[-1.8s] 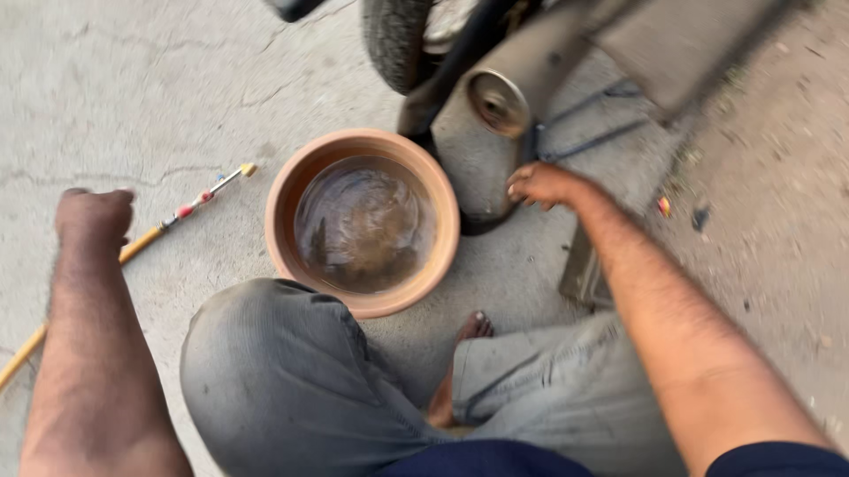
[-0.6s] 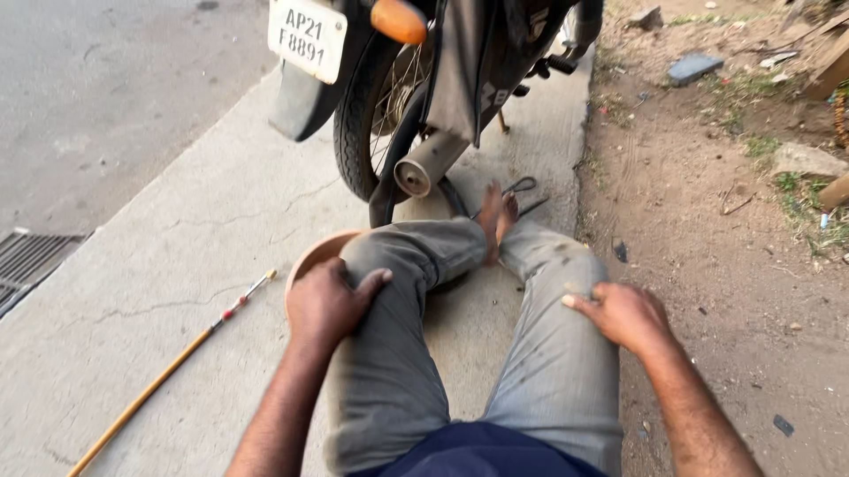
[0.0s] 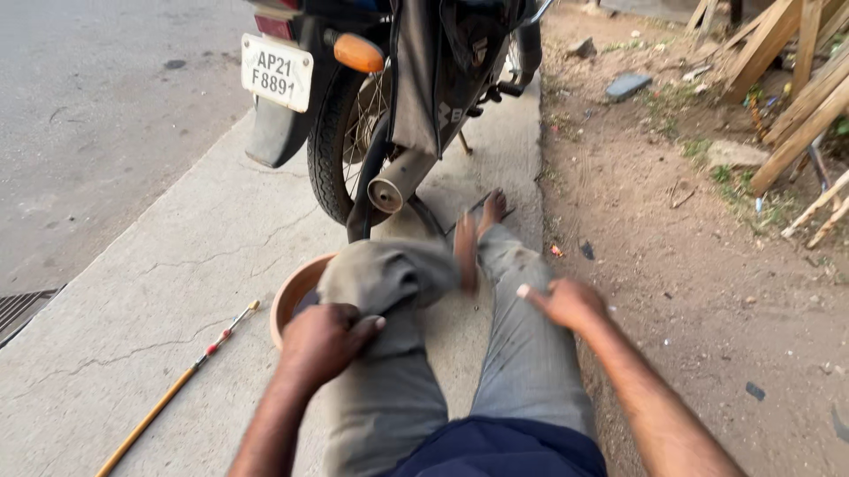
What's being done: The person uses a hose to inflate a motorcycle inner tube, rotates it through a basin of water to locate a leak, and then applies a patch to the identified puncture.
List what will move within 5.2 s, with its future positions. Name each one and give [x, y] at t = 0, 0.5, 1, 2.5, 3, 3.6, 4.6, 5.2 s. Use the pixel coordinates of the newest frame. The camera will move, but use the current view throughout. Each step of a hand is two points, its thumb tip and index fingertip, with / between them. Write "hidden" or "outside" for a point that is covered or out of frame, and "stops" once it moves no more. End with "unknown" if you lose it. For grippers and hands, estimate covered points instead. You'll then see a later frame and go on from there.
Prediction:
yellow air hose with metal nozzle: [172, 390] [172, 390] [172, 390] [218, 395] [159, 246] hidden [554, 166] [542, 162]
black rubber inner tube: [359, 219] [359, 219] [359, 219] [359, 219] [359, 219] [359, 219] [427, 221] [442, 199]
left hand: [380, 322]/[353, 337] [323, 220]/[300, 240] [248, 321]/[246, 334] [375, 258]/[357, 246] [459, 318]/[462, 297] [419, 319]/[423, 319] [424, 291]/[426, 293] [414, 280]/[433, 296]
right hand: [524, 295]/[547, 300] [542, 297]/[553, 302] [468, 248]/[471, 254] [262, 364]/[272, 347] [284, 201]/[289, 185] [484, 171]/[481, 183] [557, 163]/[543, 185] [525, 155]/[520, 181]

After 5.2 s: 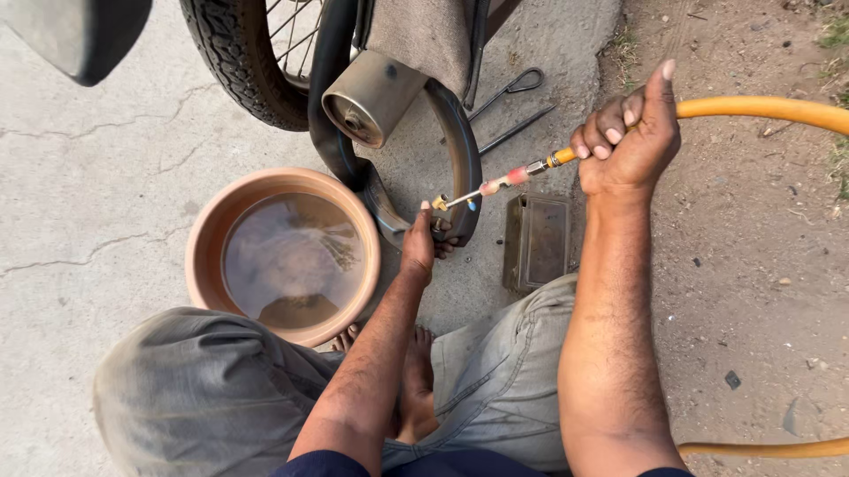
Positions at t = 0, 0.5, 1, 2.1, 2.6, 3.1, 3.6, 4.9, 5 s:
yellow air hose with metal nozzle: [710, 106] [703, 116] [720, 122] [720, 149] [631, 139] [609, 104] [620, 159] [482, 205] [490, 204]
black rubber inner tube: [463, 199] [472, 199] [410, 222] [312, 144] [322, 184] outside outside outside outside
left hand: [423, 205]/[445, 227] [449, 202]/[447, 230] [472, 203]/[473, 230] [349, 160]/[323, 158] outside [333, 42]/outside [302, 45]/outside [247, 19]/outside [260, 32]/outside
right hand: [678, 68]/[639, 119] [659, 79]/[624, 128] [674, 85]/[641, 134] [682, 91]/[653, 128] [578, 75]/[548, 102] [555, 45]/[540, 51] [557, 63]/[545, 60] [434, 25]/[448, 34] [440, 36]/[455, 43]

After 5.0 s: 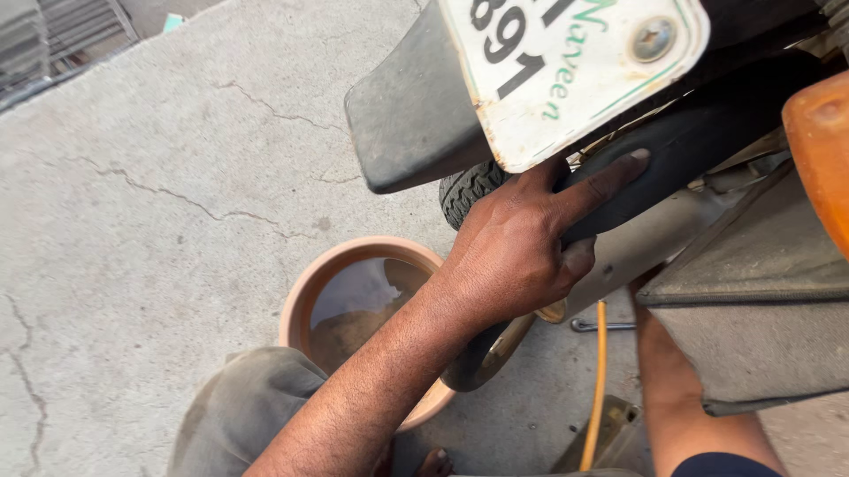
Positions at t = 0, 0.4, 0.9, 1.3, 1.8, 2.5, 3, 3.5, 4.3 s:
yellow air hose with metal nozzle: [600, 378] [602, 383] [634, 404] outside outside outside outside outside outside
black rubber inner tube: [657, 162] [676, 184] [495, 306] [495, 306] [495, 306] [495, 306] [495, 339] [508, 346] [518, 336]
left hand: [571, 250]/[632, 159] [610, 247]/[654, 149] [493, 275]/[488, 281] [506, 386]/[502, 386] [639, 433]/[605, 401] [428, 288]/[429, 296] [521, 345]/[514, 365] [532, 351]/[520, 380] [526, 360]/[512, 375]
right hand: [617, 207]/[622, 213] [606, 288]/[621, 288] [623, 365]/[624, 346] outside/[707, 452] outside [701, 322]/[688, 319] [712, 334]/[699, 331] [687, 324]/[676, 324] [655, 318]/[644, 316]

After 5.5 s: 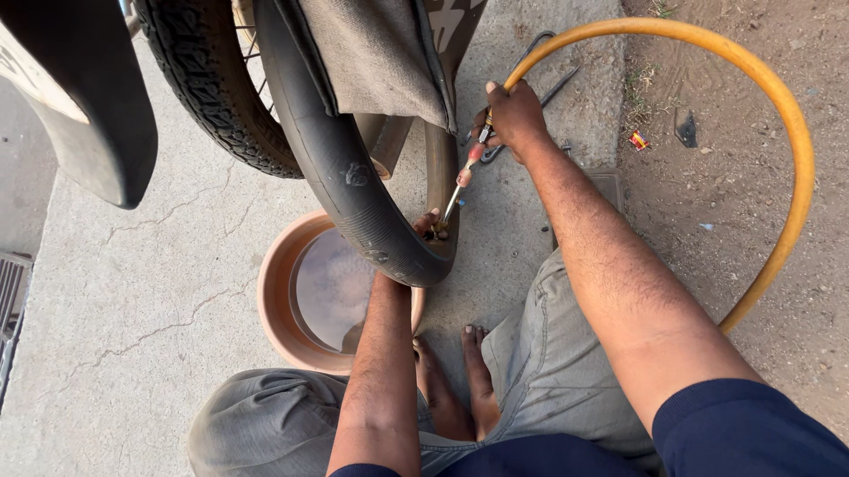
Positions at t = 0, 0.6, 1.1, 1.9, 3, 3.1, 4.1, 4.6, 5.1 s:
yellow air hose with metal nozzle: [683, 32] [693, 37] [826, 144] [744, 464] stops
round terracotta-colored basin: [338, 294] [338, 294] [338, 294] [335, 282] [361, 263] [370, 261] [427, 240] [430, 249] [425, 256]
black rubber inner tube: [358, 199] [335, 208] [339, 199] [339, 199] [339, 199] [339, 199] [339, 199] [339, 199] [340, 251]
left hand: [434, 214]/[440, 226] [416, 218]/[423, 224] [385, 234]/[388, 234] [299, 227]/[292, 240] [289, 285]/[287, 288] [296, 278]/[293, 280] [338, 266]/[333, 267] [338, 265]/[331, 264] [203, 162]/[208, 174]
right hand: [490, 86]/[494, 91] [488, 81]/[488, 89] [756, 128]/[769, 122] [829, 233]/[827, 228] [392, 224]/[387, 218] [398, 220]/[394, 216] [452, 187]/[451, 190] [459, 199]/[460, 204] [427, 244]/[430, 243]

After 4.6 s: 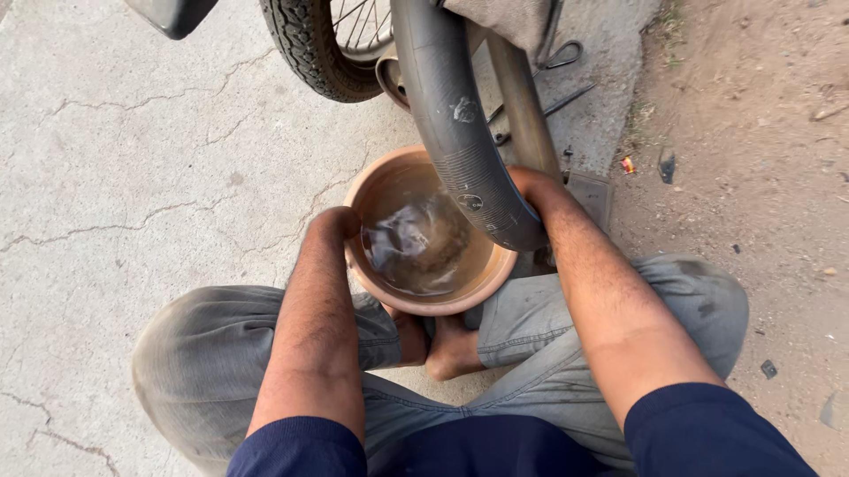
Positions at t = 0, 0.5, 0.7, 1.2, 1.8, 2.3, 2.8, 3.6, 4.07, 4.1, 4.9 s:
black rubber inner tube: [458, 139] [409, 192] [396, 245] [424, 244] [415, 231] [419, 219] [415, 209] [411, 214] stops
left hand: [349, 222]/[338, 220] [350, 70]/[338, 84] [448, 173]/[424, 169] [393, 233]/[342, 185] [375, 226]/[353, 187] [377, 198]/[362, 187] [383, 191]/[369, 181] [386, 193]/[375, 182] [378, 202]/[370, 187] [381, 202]/[372, 187] [377, 209]/[372, 187]
right hand: [482, 189]/[479, 194] [445, 223]/[444, 223] [388, 190]/[397, 170] [451, 196]/[465, 205] [466, 233]/[484, 196] [454, 222]/[480, 198] [451, 203]/[460, 194] [444, 198]/[456, 193] [443, 200]/[455, 196] stops

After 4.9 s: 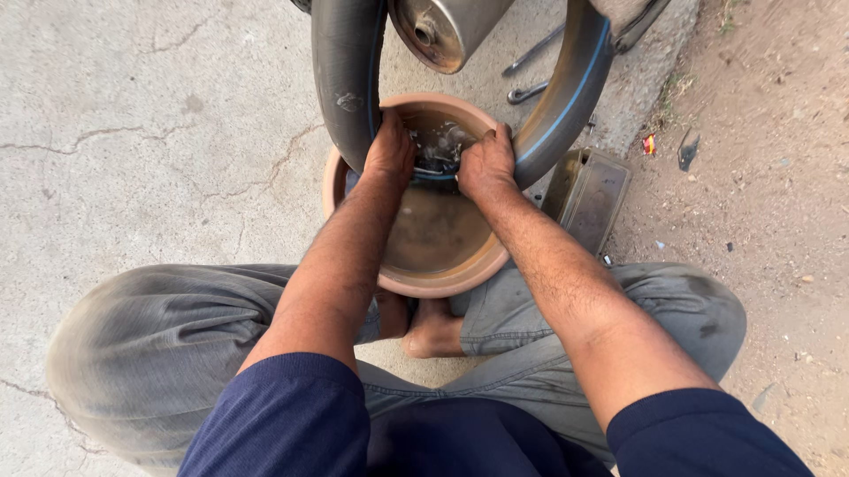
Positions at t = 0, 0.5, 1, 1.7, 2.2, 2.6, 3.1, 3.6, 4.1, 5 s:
black rubber inner tube: [435, 175] [431, 198] [450, 235] [428, 204] [422, 188] [428, 178] [426, 170] [428, 170] stops
left hand: [401, 164]/[397, 139] [393, 168]/[382, 153] [431, 261]/[462, 216] [375, 246]/[407, 224] [389, 227]/[392, 207] [398, 216]/[388, 200] [406, 215]/[395, 198] [407, 215]/[395, 195] [398, 221]/[405, 203] [402, 225]/[410, 199]
right hand: [470, 169]/[482, 164] [466, 192]/[486, 177] [470, 222]/[487, 193] [479, 160]/[474, 110] [463, 170]/[463, 111] [464, 167]/[466, 110] [462, 131]/[466, 102] [465, 125]/[467, 102] [460, 125]/[467, 105] [456, 122]/[463, 101]

